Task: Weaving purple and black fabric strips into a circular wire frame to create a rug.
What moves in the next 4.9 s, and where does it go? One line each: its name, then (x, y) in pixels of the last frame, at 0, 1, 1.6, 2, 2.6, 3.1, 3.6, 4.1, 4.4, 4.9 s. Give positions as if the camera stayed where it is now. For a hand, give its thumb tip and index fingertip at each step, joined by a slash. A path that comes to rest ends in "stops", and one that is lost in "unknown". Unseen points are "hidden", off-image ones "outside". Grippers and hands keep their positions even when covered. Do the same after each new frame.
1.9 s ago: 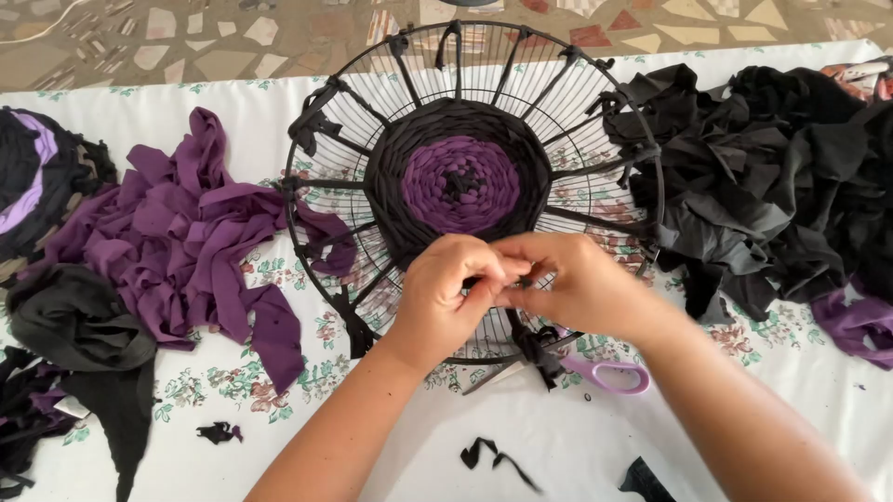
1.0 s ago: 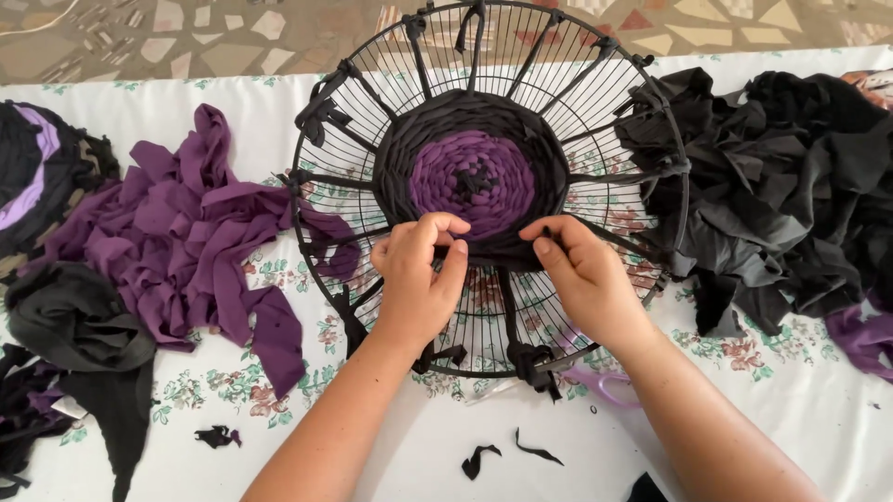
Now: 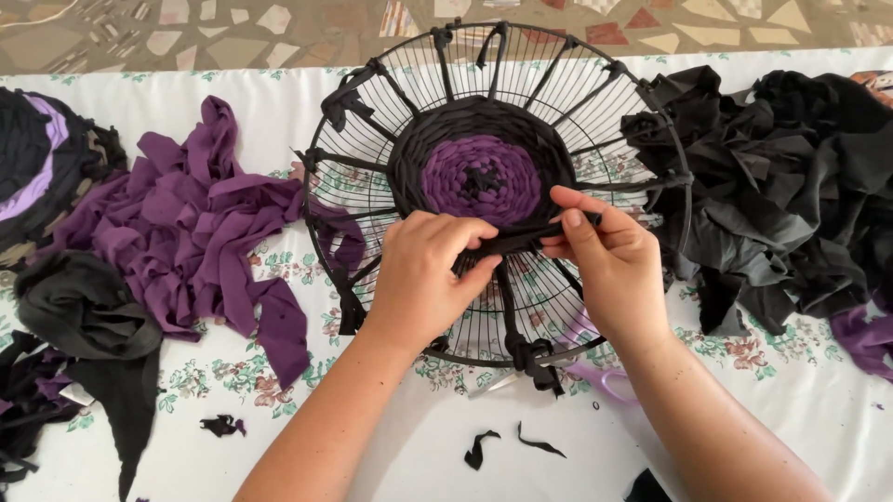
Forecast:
round wire frame with woven rug: (488, 184) (487, 190) (481, 192) (482, 188) (485, 190) (488, 194) (487, 195) (483, 191) (474, 197) (469, 199)
lilac-handled scissors: (575, 368) (575, 368) (575, 368) (575, 368) (575, 368) (575, 377) (639, 397) (584, 211) (546, 169) (540, 228)
black fabric weaving strip: (519, 238) (489, 264) (479, 270) (500, 275) (485, 278) (482, 287) (425, 254) (501, 290) (513, 281) (519, 300)
left hand: (493, 261)/(488, 239) (502, 266)/(497, 260) (445, 227)/(470, 233) (469, 250)/(469, 246) (474, 262)/(474, 259) (473, 263)/(469, 250) (456, 253)/(453, 236) (485, 266)/(519, 280) (518, 297)/(546, 310) (505, 292)/(502, 268)
right hand: (570, 215)/(557, 194) (510, 276)/(500, 215) (492, 246)/(480, 214) (581, 334)/(565, 314) (604, 386)/(619, 334) (601, 403)/(597, 362) (711, 439)/(705, 402) (593, 275)/(562, 277) (519, 251)/(528, 232) (537, 304)/(546, 283)

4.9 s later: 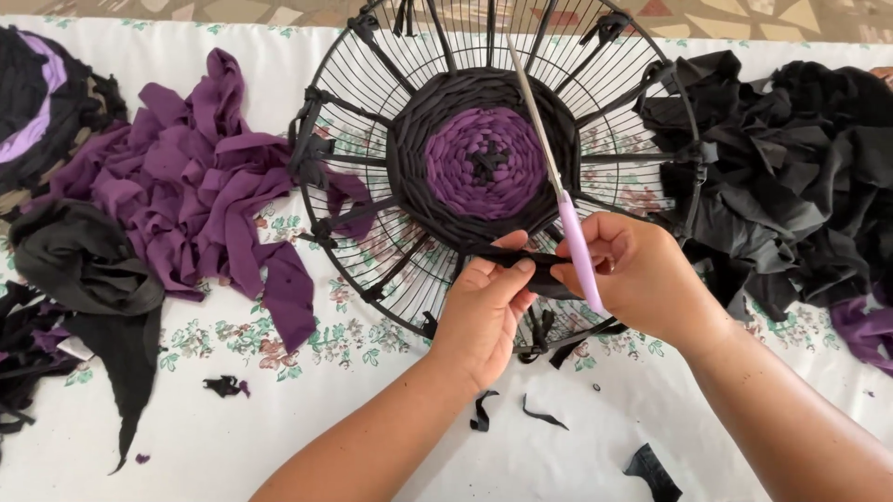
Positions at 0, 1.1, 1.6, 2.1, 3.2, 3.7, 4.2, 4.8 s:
lilac-handled scissors: (564, 199) (624, 299) (634, 309) (622, 305) (606, 302) (603, 301) (662, 221) (593, 232)
black fabric weaving strip: (537, 271) (539, 277) (532, 274) (535, 285) (542, 301) (543, 302) (544, 290) (532, 262)
left hand: (524, 262)/(521, 240) (536, 272)/(517, 231) (542, 276)/(520, 233) (549, 284)/(526, 237) (532, 270)/(521, 227) (539, 278)/(526, 226) (539, 269)/(524, 225) (482, 226)/(510, 223)
right hand: (555, 275)/(565, 255) (630, 359)/(661, 321) (663, 354)/(689, 346) (630, 357)/(669, 332) (608, 334)/(664, 342) (598, 348)/(646, 329) (620, 289)/(627, 275) (563, 289)/(572, 273)

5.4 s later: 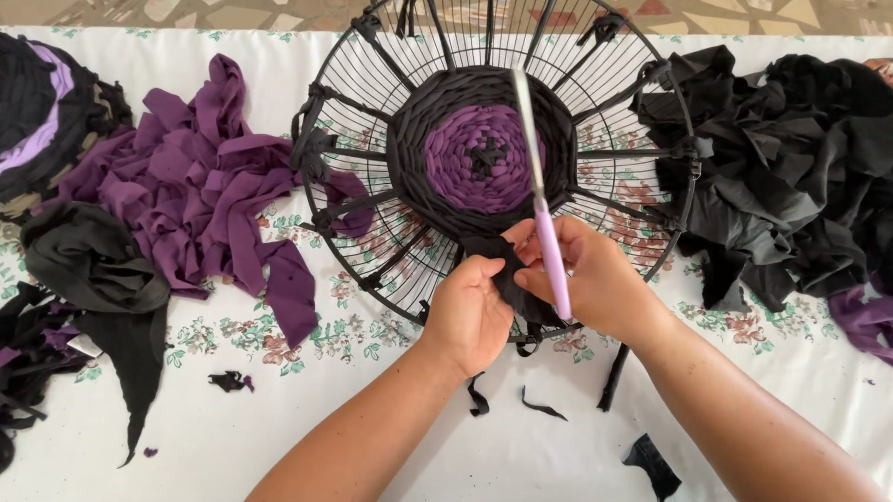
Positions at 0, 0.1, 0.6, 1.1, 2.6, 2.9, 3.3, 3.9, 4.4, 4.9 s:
lilac-handled scissors: (541, 209) (536, 203) (617, 203) (620, 272) (625, 318) (621, 320) (615, 319) (637, 250) (641, 199) (617, 385)
black fabric weaving strip: (512, 279) (513, 273) (518, 254) (506, 254) (516, 265) (518, 266) (519, 265) (522, 264) (551, 265) (505, 273)
left hand: (499, 261)/(533, 225) (494, 257)/(526, 223) (532, 266)/(505, 207) (535, 268)/(493, 200) (547, 282)/(494, 196) (556, 287)/(499, 199) (556, 289)/(495, 198) (557, 288)/(497, 198) (484, 238)/(505, 221) (485, 235)/(498, 209)
right hand: (518, 279)/(518, 244) (522, 278)/(536, 254) (567, 281)/(582, 254) (619, 327)/(639, 300) (645, 369)/(661, 371) (629, 378)/(656, 363) (640, 359)/(646, 364) (629, 322)/(630, 313) (589, 270)/(600, 250) (648, 408)/(635, 362)

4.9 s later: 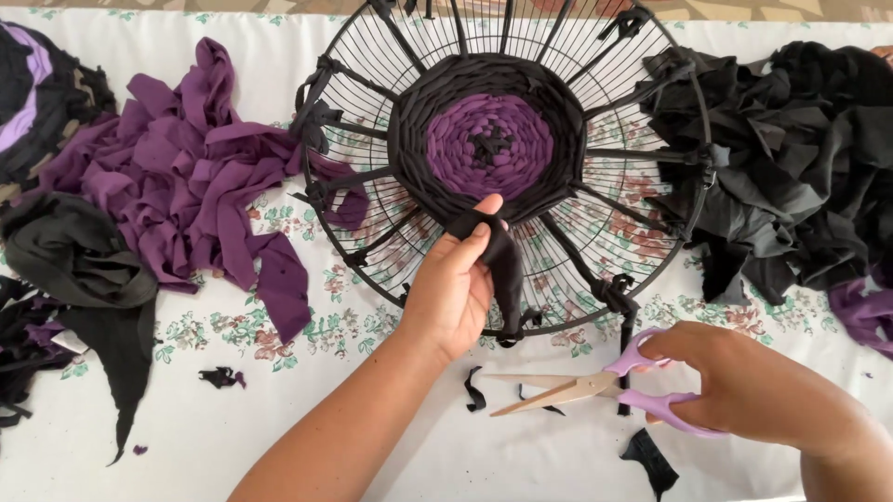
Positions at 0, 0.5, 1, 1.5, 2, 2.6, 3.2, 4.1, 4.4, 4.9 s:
round wire frame with woven rug: (497, 149) (501, 154) (505, 152) (497, 152) (514, 158) (534, 163) (534, 160) (549, 160) (542, 161) (567, 178)
lilac-handled scissors: (614, 381) (596, 351) (559, 367) stops
black fabric weaving strip: (502, 268) (497, 269) (528, 233) (510, 258) (535, 251) (527, 289) (524, 265) (546, 275) (523, 268) (545, 250)
left hand: (482, 229)/(495, 202) (485, 226)/(504, 207) (489, 229)/(515, 222) (448, 224)/(474, 225) (456, 221)/(478, 288) (538, 301)/(527, 303) (513, 293)/(509, 287) (519, 300)/(517, 285) (517, 309)/(519, 306) (477, 257)/(501, 236)
right hand: (645, 404)/(632, 358) (649, 335)/(648, 322) (568, 234)/(550, 228) (546, 282)/(575, 292) (571, 264)/(595, 278) (545, 331)/(537, 312) (552, 286)/(541, 271) (579, 290)/(571, 274) (554, 296)/(560, 290) (586, 261)/(583, 252)

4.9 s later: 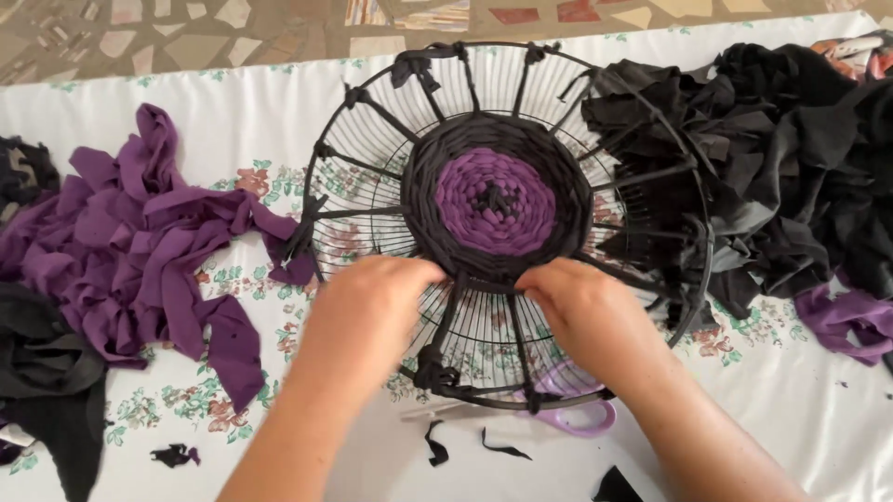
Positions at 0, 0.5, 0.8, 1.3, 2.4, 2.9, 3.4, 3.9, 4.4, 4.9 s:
round wire frame with woven rug: (500, 209) (444, 180) (446, 194) (438, 189) (444, 186) (441, 182) (445, 178) (446, 185) (452, 181) (454, 183)
black fabric weaving strip: (486, 284) (474, 276) (479, 282) (476, 281) (467, 276) (467, 269) (462, 269) (463, 275) (461, 268) (453, 277)
left hand: (415, 299)/(438, 276) (461, 295)/(468, 278) (468, 290)/(467, 281) (476, 287)/(468, 282) (471, 290)/(459, 280) (473, 288)/(462, 277) (464, 286)/(460, 275) (469, 289)/(459, 279) (460, 283)/(457, 274) (464, 289)/(451, 289)
right hand: (530, 291)/(527, 282) (496, 275)/(491, 262) (546, 257)/(529, 248) (500, 290)/(487, 273) (485, 279)/(498, 279) (492, 265)/(491, 254) (488, 271)/(487, 261) (489, 282)/(489, 275) (491, 284)/(473, 280) (479, 289)/(477, 275)

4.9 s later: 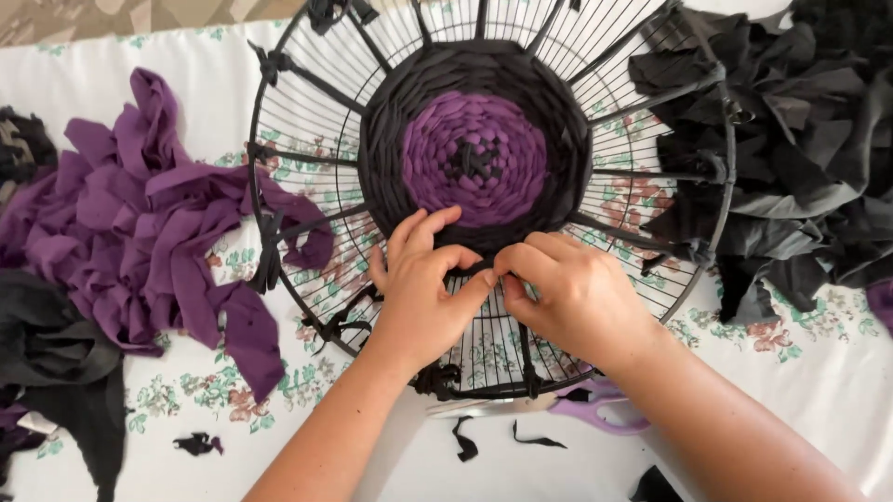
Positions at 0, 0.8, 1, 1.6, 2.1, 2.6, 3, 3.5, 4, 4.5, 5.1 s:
round wire frame with woven rug: (483, 163) (476, 162) (482, 158) (483, 158) (484, 162) (481, 158) (477, 146) (483, 131) stops
black fabric weaving strip: (481, 269) (487, 269) (492, 266) (504, 247) (488, 271) (483, 257) (494, 233) (486, 224) (482, 229) (491, 229) (496, 232)
left hand: (492, 282)/(478, 280) (485, 276)/(491, 273) (494, 280)/(499, 267) (494, 264)/(481, 267) (502, 284)/(500, 273) (491, 268)/(486, 258) (501, 246)/(487, 240) (489, 240)/(475, 239) (486, 238)/(479, 228) (480, 242)/(470, 230) (481, 245)/(479, 247)
right hand: (511, 283)/(509, 269) (518, 313)/(486, 293) (515, 281)/(511, 271) (535, 233)/(549, 228) (507, 279)/(510, 274) (497, 288)/(505, 253) (509, 239)/(505, 222) (506, 246)/(504, 239) (508, 245)/(506, 230) (517, 233)/(518, 220) (519, 236)/(525, 231)

